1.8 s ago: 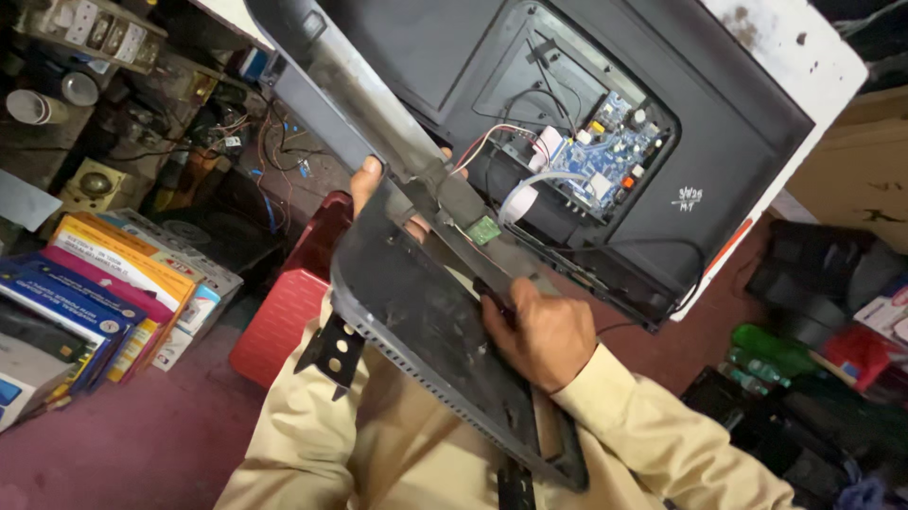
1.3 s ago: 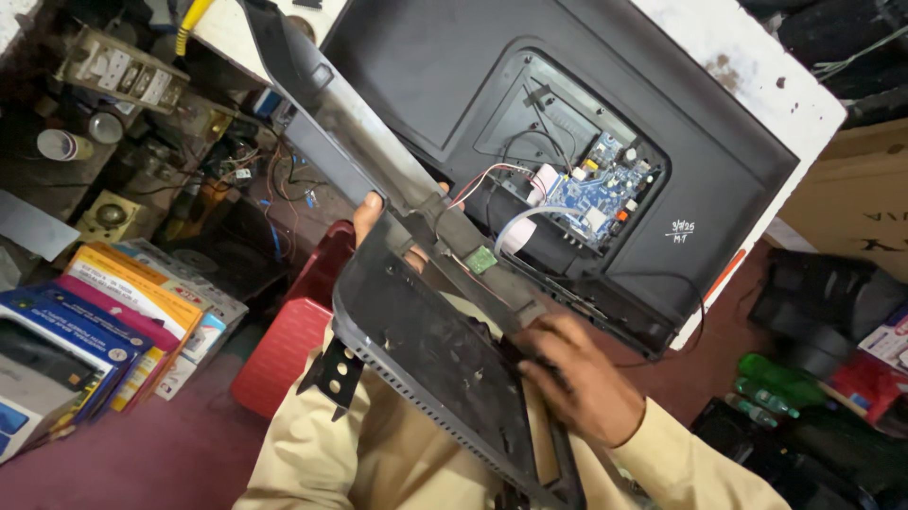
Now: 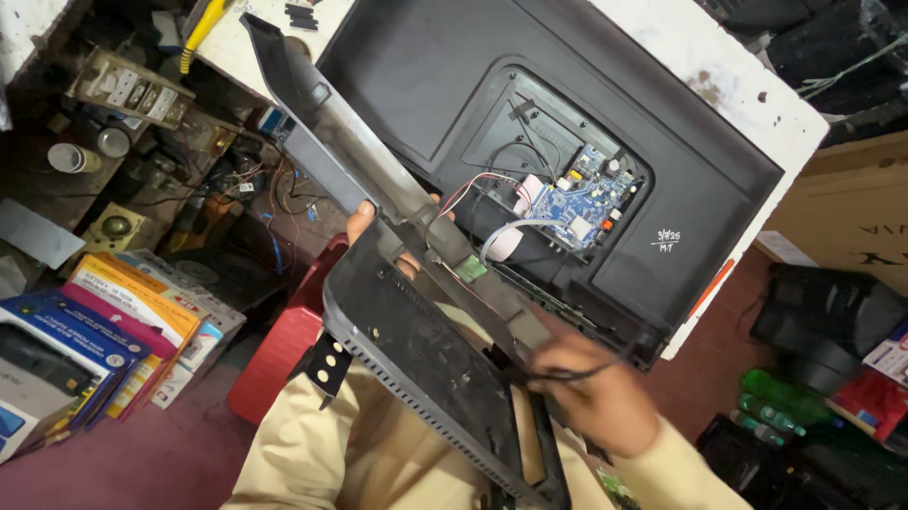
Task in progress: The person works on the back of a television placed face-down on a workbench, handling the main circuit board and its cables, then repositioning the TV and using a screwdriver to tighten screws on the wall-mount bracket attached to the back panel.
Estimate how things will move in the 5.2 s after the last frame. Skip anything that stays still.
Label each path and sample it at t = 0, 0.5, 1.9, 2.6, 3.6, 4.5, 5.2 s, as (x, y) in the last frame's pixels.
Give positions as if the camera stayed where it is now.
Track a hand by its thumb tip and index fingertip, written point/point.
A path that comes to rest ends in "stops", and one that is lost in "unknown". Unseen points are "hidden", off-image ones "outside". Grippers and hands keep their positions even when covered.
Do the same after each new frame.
black plastic TV back cover: (418, 300) (413, 299) (421, 297) (409, 295) (422, 280) (416, 279) (423, 275)
black power cord: (582, 374) (489, 304) (476, 217) (475, 216) (505, 145) stops
grey ribbon cable: (521, 222) (521, 222) hidden hidden (514, 193) (518, 212) (522, 228)
left hand: (361, 201)/(421, 194) (354, 207)/(400, 195) (341, 212)/(386, 202) (330, 201)/(371, 192) (344, 194)/(384, 189) (341, 189)/(396, 187) (347, 190)/(405, 192)
right hand: (545, 387)/(537, 372) (501, 354)/(498, 332) (489, 197)/(497, 188) (490, 193)/(494, 183) (554, 235)/(556, 228) (566, 250)/(573, 238) (571, 250)/(568, 244)

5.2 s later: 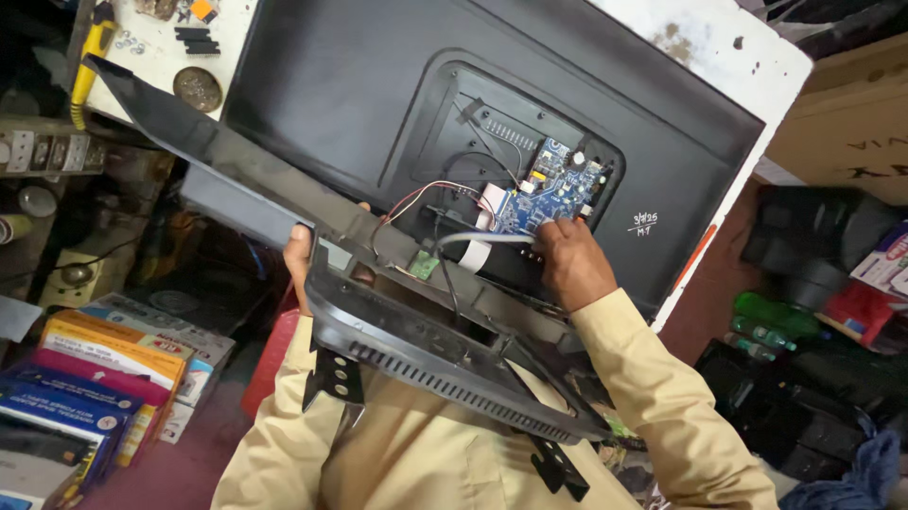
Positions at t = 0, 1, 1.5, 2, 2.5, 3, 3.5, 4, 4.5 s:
black plastic TV back cover: (394, 300) (381, 309) (373, 317) (376, 315) (373, 317) (371, 317) (368, 317) (368, 320) (378, 315)
grey ribbon cable: (490, 237) (441, 261) (406, 271) (413, 269) (415, 267) (401, 249) (389, 255) (394, 270) (415, 239)
left hand: (296, 229)/(361, 213) (282, 236)/(346, 215) (291, 242)/(359, 218) (294, 248)/(359, 220) (297, 249)/(363, 221) (296, 250)/(361, 221) (292, 249)/(362, 221) (294, 255)/(355, 225) (299, 253)/(359, 224)
right hand: (545, 247)/(541, 241) (479, 255)/(480, 242) (424, 263)/(425, 253) (431, 248)/(432, 242) (430, 274)/(436, 255) (440, 261)/(441, 241) (419, 280)/(404, 230) (420, 273)/(406, 232) (469, 225)/(468, 208)

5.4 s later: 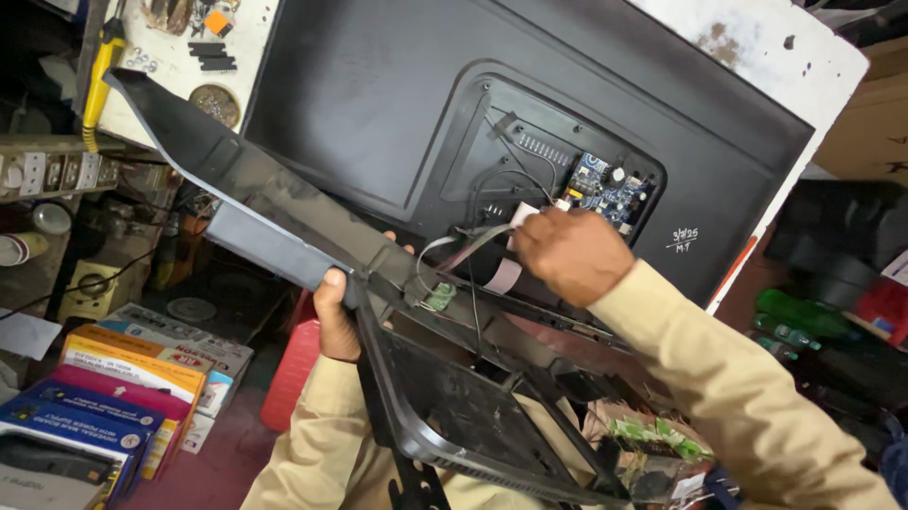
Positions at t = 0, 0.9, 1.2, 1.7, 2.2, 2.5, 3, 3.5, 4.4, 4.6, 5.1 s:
black plastic TV back cover: (409, 337) (412, 336) (412, 334) (422, 346) (427, 341) stops
grey ribbon cable: (477, 237) (518, 245) (525, 247) (521, 249) (525, 250) (528, 255) (527, 255) stops
right hand: (536, 260)/(528, 241) (572, 261)/(573, 253) (587, 262)/(578, 252) (576, 265)/(579, 255) (583, 265)/(578, 259) (583, 275)/(576, 261) (582, 275)/(577, 264) (582, 275)/(583, 268) (581, 272)/(580, 265) (579, 273)/(581, 265) (575, 266)/(573, 261)

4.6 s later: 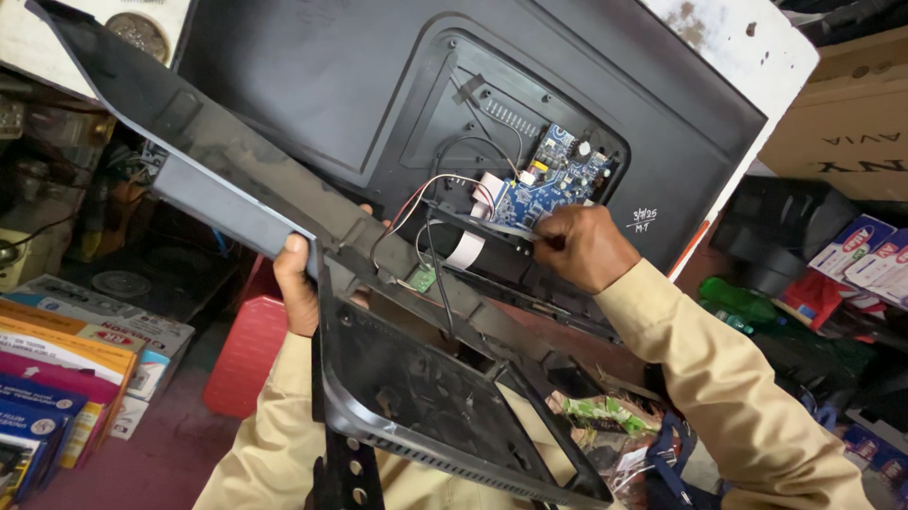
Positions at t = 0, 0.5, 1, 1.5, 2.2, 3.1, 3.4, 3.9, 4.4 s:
black plastic TV back cover: (383, 316) (386, 310) (383, 315) (386, 312) (385, 309) (382, 300) (378, 301) (372, 299) (370, 296)
left hand: (291, 238)/(344, 204) (296, 235)/(352, 206) (293, 238)/(343, 206) (299, 233)/(366, 206) (294, 233)/(355, 203) (295, 225)/(348, 193) (290, 222)/(355, 196) (289, 217)/(353, 193) (289, 216)/(361, 198)
right hand: (542, 250)/(544, 242) (538, 243)/(536, 238) (548, 243)/(547, 239) (541, 241)/(541, 236) (532, 237)/(532, 231) (547, 238)/(538, 226) (494, 210)/(498, 199) (488, 196)/(494, 197) (495, 199)/(500, 201)

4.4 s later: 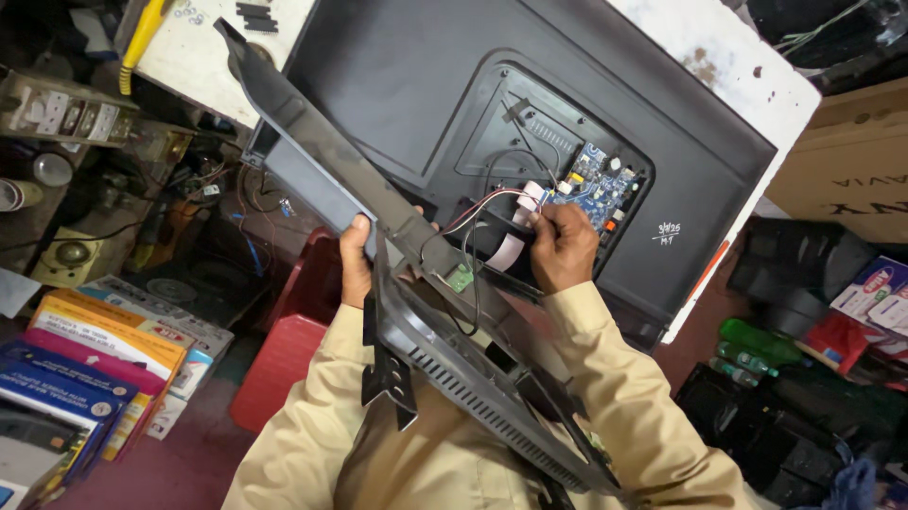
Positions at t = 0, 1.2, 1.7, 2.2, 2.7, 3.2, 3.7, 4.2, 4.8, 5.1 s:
black plastic TV back cover: (418, 290) (416, 288) (411, 295) (403, 300) (397, 301) (399, 304) (387, 310) (385, 312) (383, 317) (399, 310)
red and white wire lead: (490, 198) (490, 200) (429, 199) (407, 194) (403, 196) (403, 200) (398, 210) (404, 210) stops
left hand: (356, 213)/(414, 203) (354, 217)/(415, 210) (352, 227)/(392, 207) (347, 227)/(376, 211) (341, 221)/(367, 209) (344, 229)/(395, 214) (330, 241)/(383, 234) (327, 240)/(376, 233) (319, 245)/(384, 243) (338, 235)/(392, 225)
right hand: (534, 207)/(539, 208) (543, 212)/(547, 217) (466, 234)/(464, 220) (457, 244)/(463, 244) (453, 240)/(453, 234) (450, 259)/(457, 223) (433, 255)/(438, 251) (432, 245)/(440, 246) (435, 242)/(442, 235) (514, 221)/(510, 205)

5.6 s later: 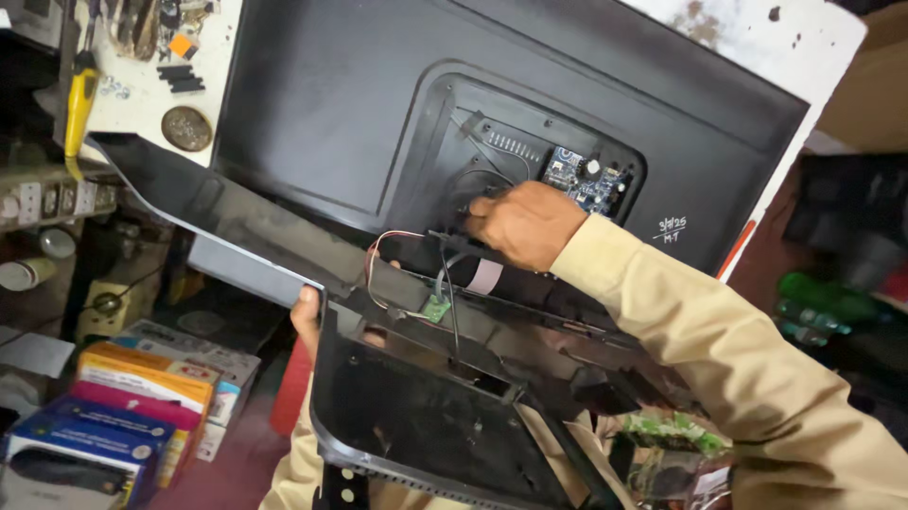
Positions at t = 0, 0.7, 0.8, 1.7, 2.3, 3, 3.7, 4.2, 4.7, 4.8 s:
black plastic TV back cover: (394, 347) (401, 341) (401, 340) (406, 328) (405, 325) (406, 324) (403, 326) (400, 325) (405, 339) (405, 338)
red and white wire lead: (390, 234) (456, 229) (458, 233) (472, 225) (465, 229) (458, 227) (453, 228) (454, 229) (441, 229) (441, 229)
left hand: (301, 288)/(363, 255) (318, 286)/(377, 251) (319, 283)/(383, 248) (330, 288)/(387, 248) (336, 285)/(392, 247) (337, 282)/(389, 247) (336, 285)/(387, 247) (335, 283)/(386, 247) (323, 282)/(363, 249) (317, 274)/(351, 244)
right hand: (499, 238)/(491, 229) (536, 218)/(536, 206) (540, 227)/(518, 217) (535, 241)/(530, 231) (540, 237)/(540, 229) (528, 237)/(533, 228) (524, 238)/(523, 232) (522, 238)/(523, 233) (605, 355)/(599, 337) (639, 377)/(630, 362)

